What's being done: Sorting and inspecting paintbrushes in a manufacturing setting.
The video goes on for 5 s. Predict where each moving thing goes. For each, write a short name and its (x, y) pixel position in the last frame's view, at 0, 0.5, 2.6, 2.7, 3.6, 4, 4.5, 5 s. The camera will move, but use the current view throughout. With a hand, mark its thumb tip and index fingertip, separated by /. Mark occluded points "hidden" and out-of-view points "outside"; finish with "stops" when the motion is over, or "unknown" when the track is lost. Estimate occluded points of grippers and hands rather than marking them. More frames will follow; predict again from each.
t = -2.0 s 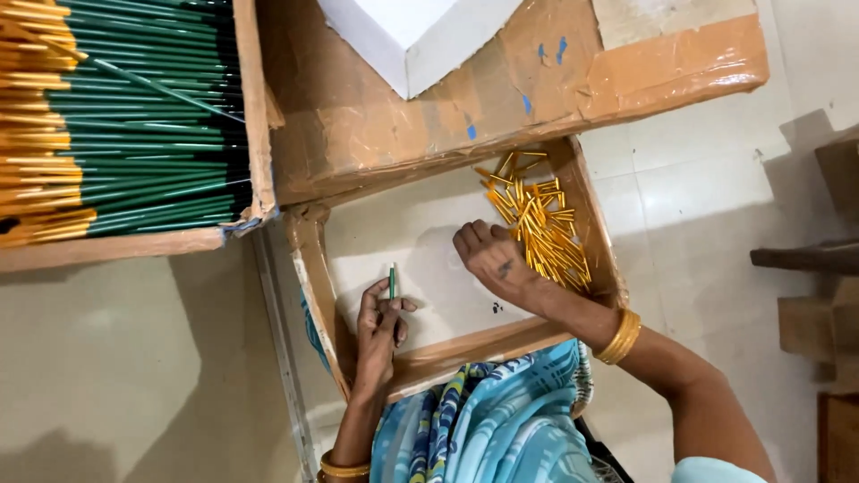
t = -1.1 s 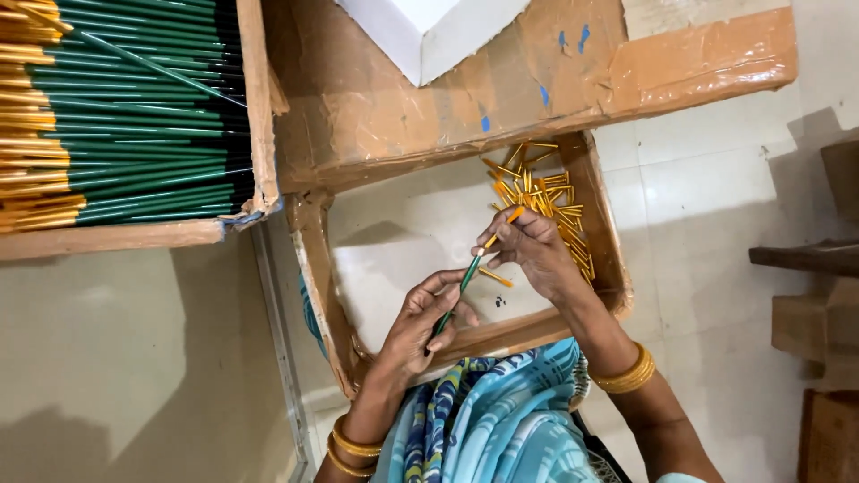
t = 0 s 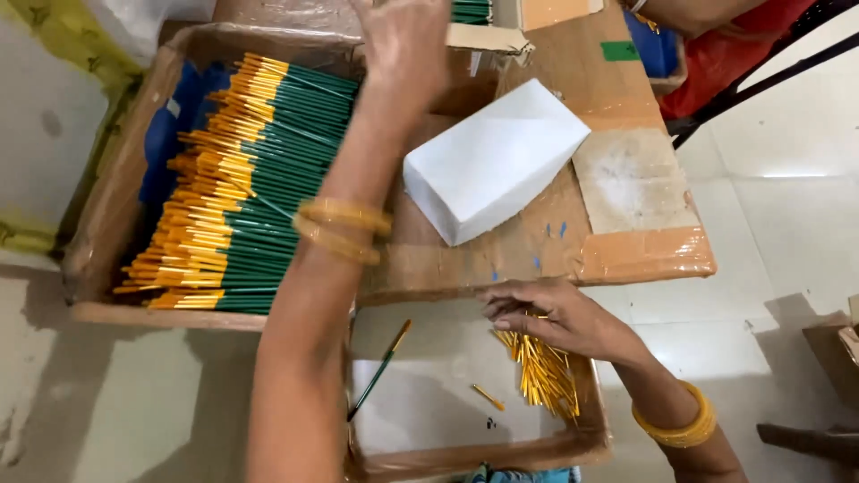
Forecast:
bundle of green brush handles: hidden hidden (596, 233) (596, 236) (434, 238) (421, 233) (419, 232) (435, 223)
open cardboard carton of handles: (450, 40) outside (441, 48) stops
left hand: (431, 54)/outside (418, 98)/(420, 21) unknown
right hand: (501, 322)/(484, 296) outside (574, 217)/(600, 199) (573, 221)/(593, 209) (407, 243)/(414, 216) (404, 247)/(409, 214) (405, 246)/(413, 208) (406, 234)/(415, 208)

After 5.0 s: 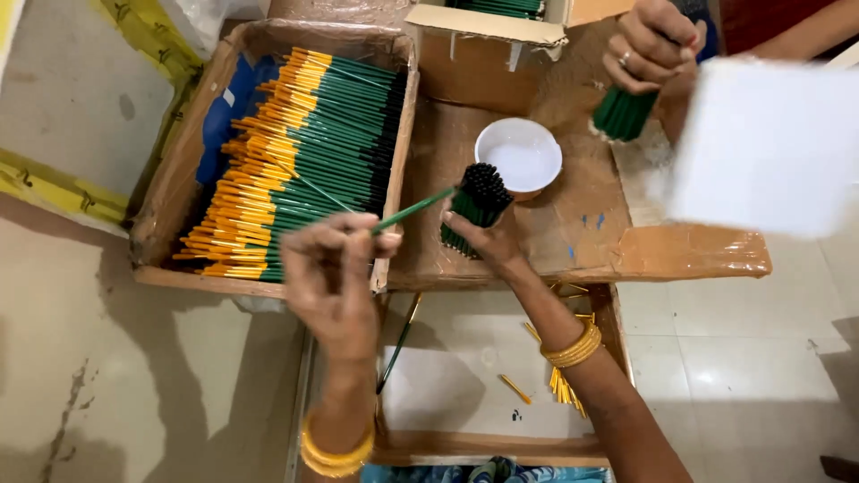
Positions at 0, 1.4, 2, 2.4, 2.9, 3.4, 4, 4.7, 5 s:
bundle of green brush handles: (475, 208) (475, 222) (467, 225) (510, 228) (609, 221) (610, 218) (611, 207) (548, 144) (525, 150)
white cardboard cover box: (765, 145) (765, 145) (765, 145) (765, 145) (765, 145) (553, 125) (586, 88) (281, 131) (281, 141)
left hand: (367, 237)/(351, 236) (489, 256)/(473, 220) (487, 255)/(478, 230) (500, 273)/(478, 221) (588, 454)/(612, 421) (459, 166)/(474, 92) (501, 187)/(476, 93) (344, 283)/(305, 273) (336, 259)/(328, 248)
right hand: (447, 218)/(457, 194) (452, 241)/(450, 190) (473, 212)/(443, 196) (484, 221)/(501, 209) (587, 197)/(609, 193) (586, 202)/(607, 201) (589, 185)/(607, 188) (534, 128)/(554, 126) (502, 139)/(523, 136)

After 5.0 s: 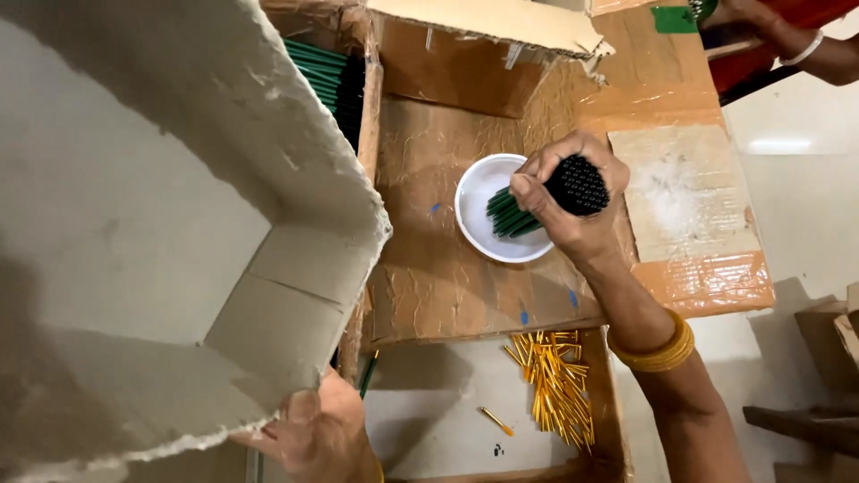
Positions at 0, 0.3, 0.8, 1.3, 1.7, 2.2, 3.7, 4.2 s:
bundle of green brush handles: (548, 196) (532, 199) (537, 195) (670, 174) (773, 158) (768, 175) (778, 199) (808, 165)
white cardboard cover box: (174, 228) (174, 218) (194, 201) (531, 176) (547, 169) (523, 206) (469, 236) (469, 236)
left hand: (291, 345)/(276, 356) (309, 366)/(239, 375) (347, 366)/(226, 380) (477, 383)/(318, 315) (488, 307)/(462, 275) (475, 308)/(464, 297) (677, 340)/(689, 268) (672, 338)/(677, 263)
right hand: (516, 178)/(545, 174) (499, 181)/(523, 176) (507, 173)/(533, 170) (644, 121)/(656, 104) (776, 107)/(800, 124) (770, 132)/(792, 142) (789, 148)/(810, 166) (833, 111)/(843, 134)

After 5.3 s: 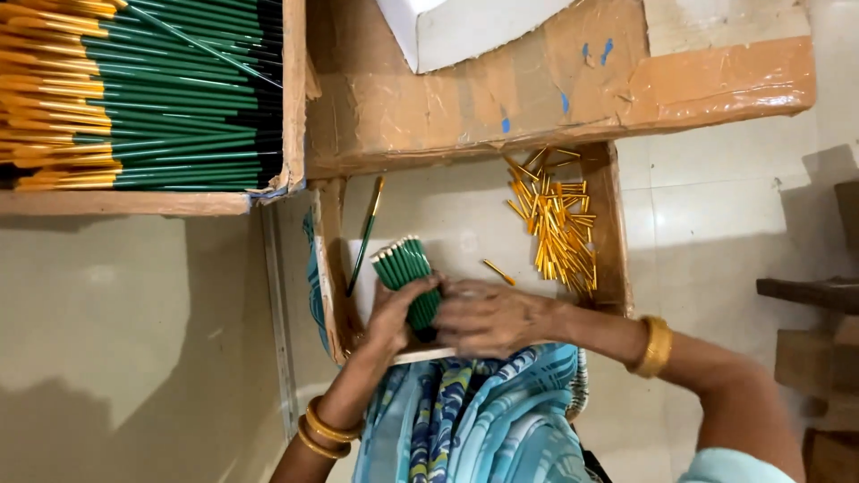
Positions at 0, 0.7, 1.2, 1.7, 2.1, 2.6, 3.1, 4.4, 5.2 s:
bundle of green brush handles: (409, 284) (428, 284) (430, 282) (432, 280) (434, 281) (443, 299) (405, 277) (410, 277) (419, 274)
gold brush tip: (499, 272) (501, 240) (509, 231) (510, 233) (516, 239) (482, 255) (456, 233) (456, 233) hidden
green brush handle: hidden hidden (462, 286) (467, 286) (469, 292) (451, 283) (435, 276) hidden hidden
left hand: (432, 281)/(430, 273) (450, 300)/(449, 289) (457, 298)/(453, 280) (459, 303)/(459, 283) (459, 307)/(459, 288) (439, 305)/(436, 275) (431, 293)/(429, 287) (437, 295)/(429, 290) (449, 299)/(446, 276)
right hand: (470, 351)/(448, 348) (508, 248)/(509, 240) (513, 227)/(507, 231) (515, 227)/(510, 234) (517, 234)/(513, 239) (487, 244)/(487, 253) (534, 177)/(534, 181) (529, 171)/(523, 152) (493, 227)/(493, 228)

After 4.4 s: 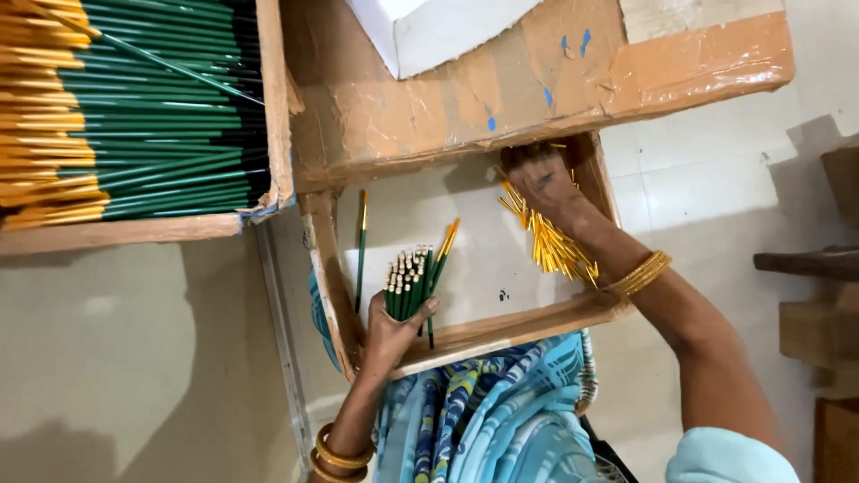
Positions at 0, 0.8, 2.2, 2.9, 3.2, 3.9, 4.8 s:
bundle of green brush handles: (407, 288) (414, 285) (417, 280) (423, 284) (445, 298) (407, 292) (414, 294)
gold brush tip: hidden hidden (496, 216) (507, 236) (481, 248) hidden hidden
gold brush tip: hidden hidden hidden hidden hidden (494, 224) (485, 254)
left hand: (435, 304)/(427, 300) (447, 308)/(442, 284) (445, 292)/(444, 280) (456, 298)/(454, 287) (449, 311)/(440, 288) (444, 305)/(437, 293) (449, 307)/(442, 286)
right hand: (515, 173)/(507, 155) (484, 233)/(484, 233) (500, 218)/(494, 213) (495, 242)/(491, 249) (479, 248)/(474, 255) (494, 219)/(486, 217) (483, 249)/(480, 253)

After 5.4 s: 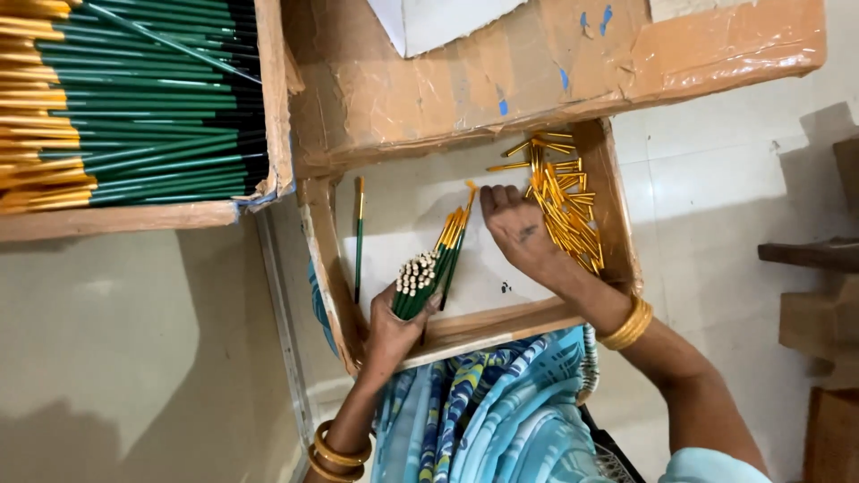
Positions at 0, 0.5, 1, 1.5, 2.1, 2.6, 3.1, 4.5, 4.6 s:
bundle of green brush handles: (415, 287) (405, 281) (435, 294) (396, 288) (410, 283) (407, 292) (395, 279) (403, 282) (404, 284)
gold brush tip: (476, 189) (478, 229) (476, 238) (495, 272) stops
green brush handle: hidden (443, 283) (449, 291) (454, 300) stops
gold brush tip: (507, 166) (507, 166) (507, 166) (492, 178) (480, 230) (447, 192) stops
right hand: (484, 213)/(489, 193) (485, 220)/(478, 222) (474, 230)/(477, 237) (496, 194)/(492, 179) (481, 225)/(480, 231) (517, 167)/(504, 139) (477, 204)/(473, 205) (482, 215)/(477, 221) (483, 218)/(481, 224)

